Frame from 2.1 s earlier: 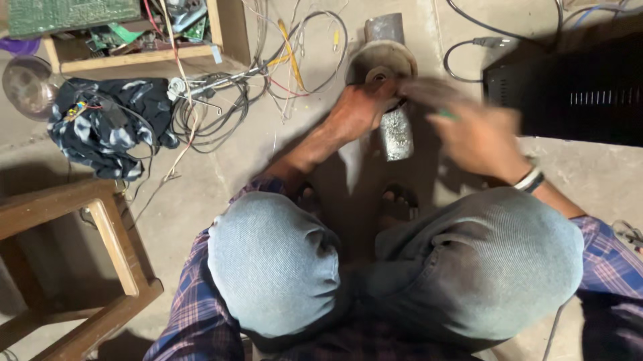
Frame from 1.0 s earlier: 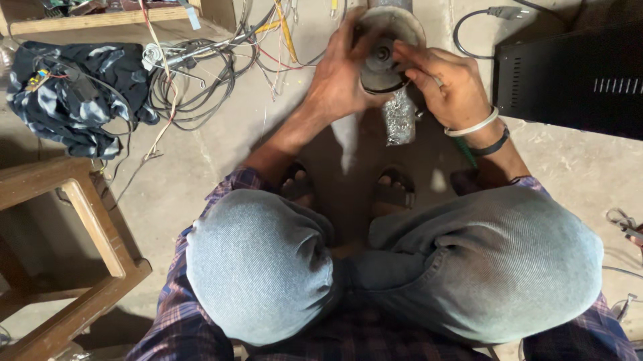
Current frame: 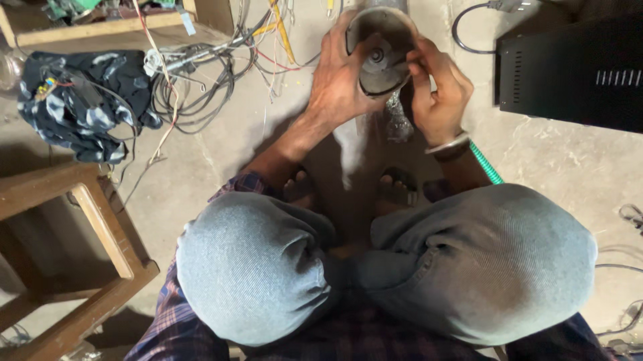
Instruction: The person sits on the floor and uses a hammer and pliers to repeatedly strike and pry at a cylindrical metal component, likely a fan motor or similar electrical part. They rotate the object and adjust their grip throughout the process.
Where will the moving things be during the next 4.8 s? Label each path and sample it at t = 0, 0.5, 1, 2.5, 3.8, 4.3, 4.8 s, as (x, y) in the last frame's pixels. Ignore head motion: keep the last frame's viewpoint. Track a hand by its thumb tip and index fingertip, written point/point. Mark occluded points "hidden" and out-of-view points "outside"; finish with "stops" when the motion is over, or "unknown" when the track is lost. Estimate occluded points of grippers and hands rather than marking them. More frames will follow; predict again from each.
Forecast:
round metal motor housing: (382, 50) (386, 36) (367, 45) (367, 43) (376, 47) (374, 38) (379, 42)
slim metal punch: (422, 62) (470, 23) (443, 34) (386, 59) hidden hidden hidden
left hand: (382, 101)/(373, 44) (385, 90)/(377, 22) (368, 97)/(360, 28) (326, 35)/(370, 43) (382, 92)/(366, 14) (383, 82)/(361, 1) (387, 82)/(364, 7)
right hand: (426, 72)/(431, 49) (440, 27)/(454, 3) (434, 39)/(440, 15) (364, 44)/(374, 30) (409, 123)/(412, 116) (379, 147)/(387, 131) (383, 153)/(393, 135)

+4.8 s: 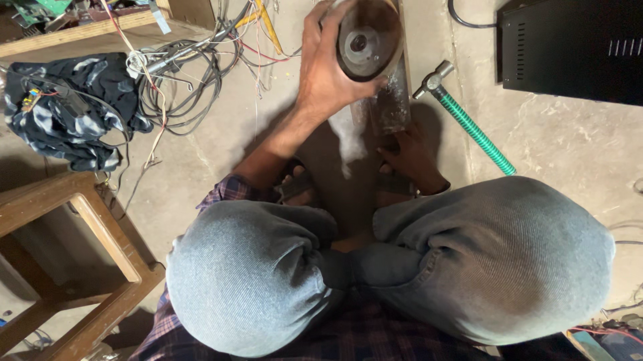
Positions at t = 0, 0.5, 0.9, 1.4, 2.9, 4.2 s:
round metal motor housing: (368, 38) (368, 44) (371, 89) (356, 92) (347, 50) (353, 46)
green-handled hammer: (463, 118) (463, 118) (463, 118) (463, 118) (463, 118) (426, 107)
left hand: (379, 80)/(348, 2) (381, 87)/(351, 6) (385, 125)/(360, 74) (339, 114)/(314, 72) (350, 35)/(332, 14) (360, 32)/(349, 4)
right hand: (381, 150)/(390, 131) (388, 150)/(396, 130) (385, 109)/(386, 80) (377, 82)/(386, 63) (365, 160)/(366, 146) (410, 103)/(398, 73)

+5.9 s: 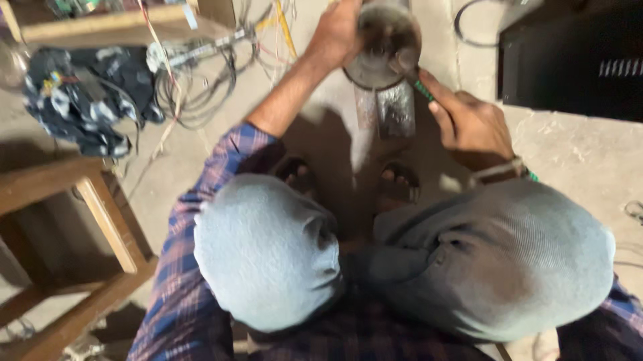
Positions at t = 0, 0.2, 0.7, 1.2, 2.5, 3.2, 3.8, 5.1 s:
round metal motor housing: (381, 46) (379, 45) (372, 52) (359, 59) (363, 76) (381, 91) (386, 97) (381, 89)
green-handled hammer: (447, 108) (443, 95) (453, 134) (446, 143) (446, 143) hidden hidden hidden
slim metal punch: hidden hidden hidden hidden (425, 93) (416, 100) (420, 107) (389, 91)
left hand: (384, 30)/outside (385, 29)/outside (378, 36)/(363, 11) (366, 43)/(351, 21) (368, 60)/(348, 36) (385, 76)/(369, 45) (389, 90)/(386, 52) (390, 104)/(390, 89)
right hand: (437, 105)/(433, 73) (439, 98)/(434, 69) (446, 129)/(455, 109) (381, 168)/(381, 150) (409, 95)/(419, 86) (407, 107)/(417, 94) (415, 107)/(426, 96) (393, 133)/(408, 110)

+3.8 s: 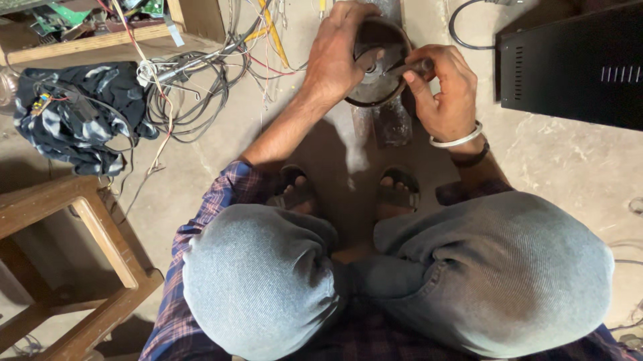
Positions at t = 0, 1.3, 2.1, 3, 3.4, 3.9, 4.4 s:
round metal motor housing: (375, 62) (368, 52) (366, 53) (360, 51) (364, 43) (363, 47) (373, 60)
green-handled hammer: hidden hidden hidden (484, 115) (558, 92) (463, 97) hidden
slim metal punch: (410, 68) (377, 53) (371, 64) (380, 71) (391, 62) (387, 64) (384, 75)
left hand: (377, 55)/(373, 10) (378, 69)/(378, 51) (370, 71)/(369, 56) (372, 75)/(379, 58) (372, 72)/(384, 52) (369, 73)/(383, 49) (387, 108)/(377, 30)
right hand: (404, 68)/(416, 55) (382, 103)/(398, 75) (376, 105)/(393, 76) (460, 127)/(477, 103) (482, 83)/(487, 43) (456, 109)/(471, 79) (406, 95)/(419, 60)

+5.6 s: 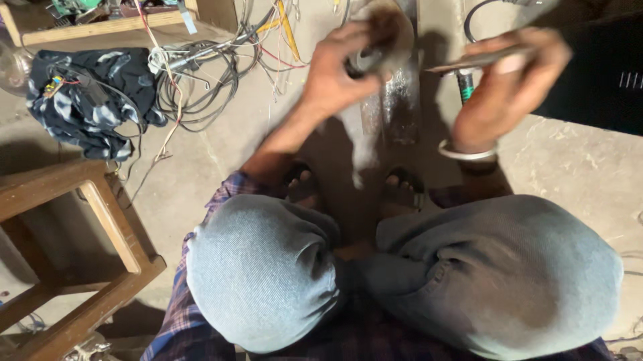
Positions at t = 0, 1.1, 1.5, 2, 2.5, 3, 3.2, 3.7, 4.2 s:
round metal motor housing: (380, 42) (338, 37) (361, 52) (370, 41) (359, 31) (357, 26) (353, 10) (368, 41) (368, 104)
green-handled hammer: (466, 90) (466, 89) (464, 35) stops
left hand: (381, 76)/(385, 30) (267, 23)/(320, 4) (343, 86)/(344, 5) (364, 113)/(299, 21) (328, 70)/outside (330, 51)/outside (338, 40)/outside (346, 56)/(338, 24) (353, 115)/(350, 90)
right hand: (493, 52)/(501, 34) (452, 77)/(459, 69) (442, 44)/(428, 58) (416, 64)/(404, 50) (389, 50)/(391, 27) (383, 32)/(395, 1) (375, 42)/outside (386, 61)/(393, 39) (383, 110)/(389, 92)

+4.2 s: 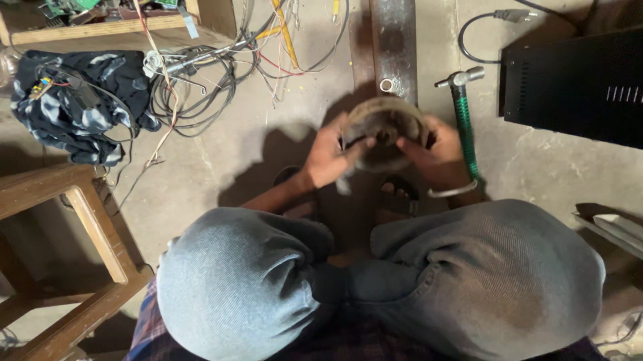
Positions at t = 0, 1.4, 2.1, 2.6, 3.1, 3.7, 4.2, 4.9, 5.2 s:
round metal motor housing: (384, 133) (385, 81) (390, 54) (390, 45) (391, 48) (395, 44) (401, 42) stops
green-handled hammer: (464, 125) (464, 125) (464, 125) (464, 125) (464, 125) (464, 125) (485, 112) (465, 108) (491, 95)
slim metal punch: hidden hidden hidden (458, 42) (418, 44) hidden hidden hidden hidden
left hand: (368, 143)/(365, 119) (371, 86)/(366, 69) (385, 47)/(367, 21) (385, 38)/(366, 12) (386, 41)/(365, 17) (392, 38)/(385, 6) (400, 36)/(395, 7) stops
right hand: (399, 140)/(404, 122) (403, 85)/(418, 56) (419, 68)/(438, 40) (461, 40)/(484, 20) (426, 48)/(430, 41) (453, 121)/(457, 110) (494, 102)/(499, 103) (450, 107)/(453, 72) (473, 98)/(472, 73)

